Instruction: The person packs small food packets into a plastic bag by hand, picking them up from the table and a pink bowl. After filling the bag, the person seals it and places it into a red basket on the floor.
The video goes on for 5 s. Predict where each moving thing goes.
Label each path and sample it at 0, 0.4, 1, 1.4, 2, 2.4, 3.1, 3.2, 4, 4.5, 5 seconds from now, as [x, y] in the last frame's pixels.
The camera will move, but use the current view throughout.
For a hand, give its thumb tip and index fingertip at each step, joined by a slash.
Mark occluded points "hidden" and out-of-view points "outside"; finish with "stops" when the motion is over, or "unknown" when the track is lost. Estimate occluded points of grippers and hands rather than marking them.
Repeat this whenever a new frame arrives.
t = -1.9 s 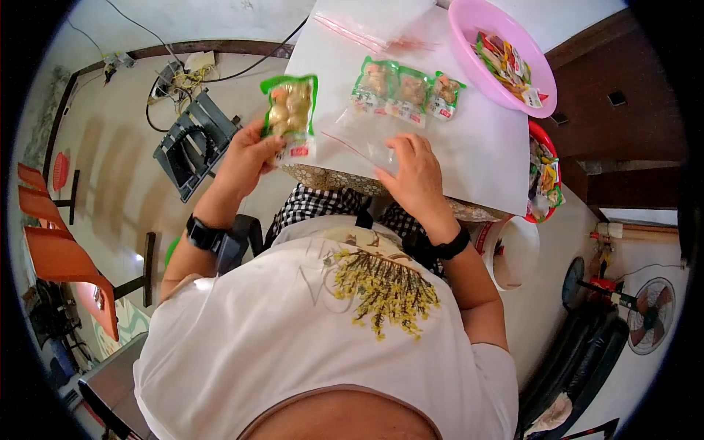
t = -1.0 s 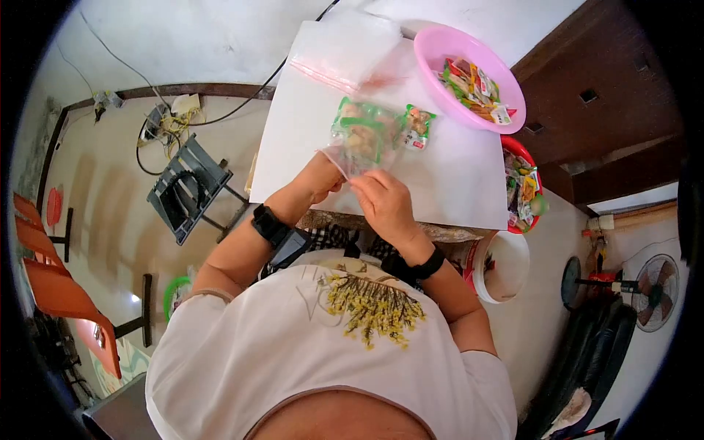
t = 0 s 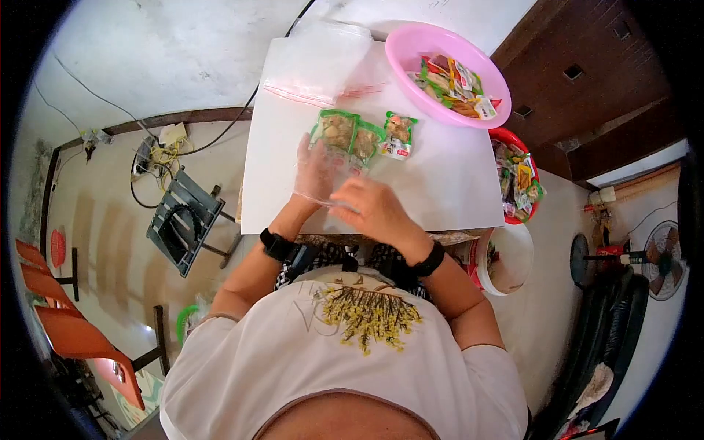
clear plastic zip bag: [339, 158] [334, 165] [333, 167] [321, 175] [322, 178] [329, 167] [341, 163] [343, 161] [337, 169] [339, 143] [345, 174]
green snack packet: [398, 135] [394, 131] [415, 179] [383, 206] [283, 237] [296, 216] [337, 142] [337, 142] hidden hidden hidden
left hand: [332, 160]/[323, 138] [333, 188]/[335, 167] [309, 228]/[311, 219] [304, 243]/[308, 220] [273, 248]/[278, 237] [289, 220]/[296, 209] [355, 167]/[358, 143] [369, 164]/[363, 131] [292, 220]/[301, 206] [289, 159]/[289, 152] [290, 132]/[289, 130]
right hand: [340, 205]/[341, 196] [390, 145]/[396, 117] [414, 181]/[433, 159] [382, 215]/[390, 177] [335, 225]/[339, 207] [342, 211]/[347, 210] [343, 214]/[346, 213] [347, 212]/[350, 211] [349, 226]/[349, 221] [395, 169]/[401, 166] [415, 160]/[424, 158]

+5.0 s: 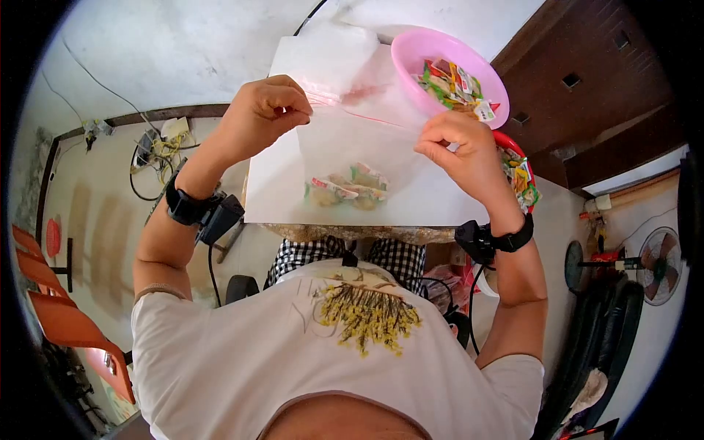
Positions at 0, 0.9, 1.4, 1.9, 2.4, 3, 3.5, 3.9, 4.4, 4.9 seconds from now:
clear plastic zip bag: [354, 159] [358, 169] [357, 160] [361, 172] [365, 167] [362, 161] [362, 158] [355, 164] stops
left hand: [304, 118]/[304, 116] [304, 127]/[311, 124] [307, 109]/[307, 114] [382, 142]/[380, 132] [341, 132]/[345, 121] [313, 114]/[311, 118] [313, 108]/[304, 118] [328, 111]/[321, 119] [340, 125]/[338, 119] [336, 115]/[332, 116]
right hand: [420, 149]/[429, 146] [423, 159]/[429, 150] [426, 142]/[427, 150] [421, 135]/[419, 140] [429, 136]/[427, 146] [427, 131]/[426, 142] [429, 132]/[426, 142] [361, 137]/[373, 101] [351, 134]/[361, 128] [405, 140]/[410, 139]

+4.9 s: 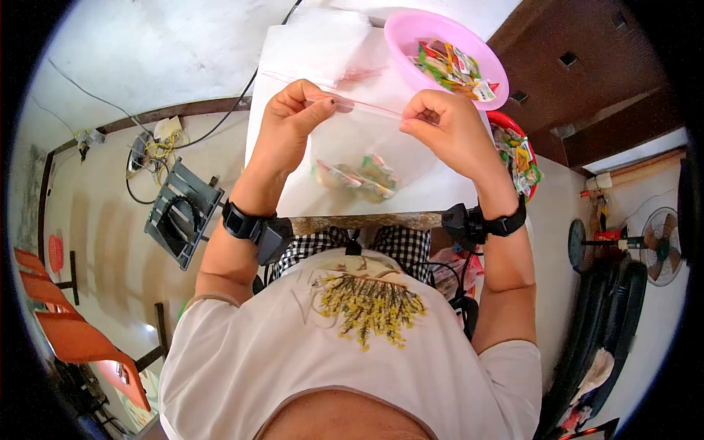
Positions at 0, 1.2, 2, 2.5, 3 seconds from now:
clear plastic zip bag: [359, 152] [504, 276] [457, 294] [452, 293] [453, 281]
left hand: [332, 103]/[327, 104] [400, 210]/[423, 188] unknown
right hand: [406, 125]/[412, 124] [530, 283]/[527, 287] [447, 313]/[445, 316] [446, 308]/[442, 309] [456, 307]/[454, 303]

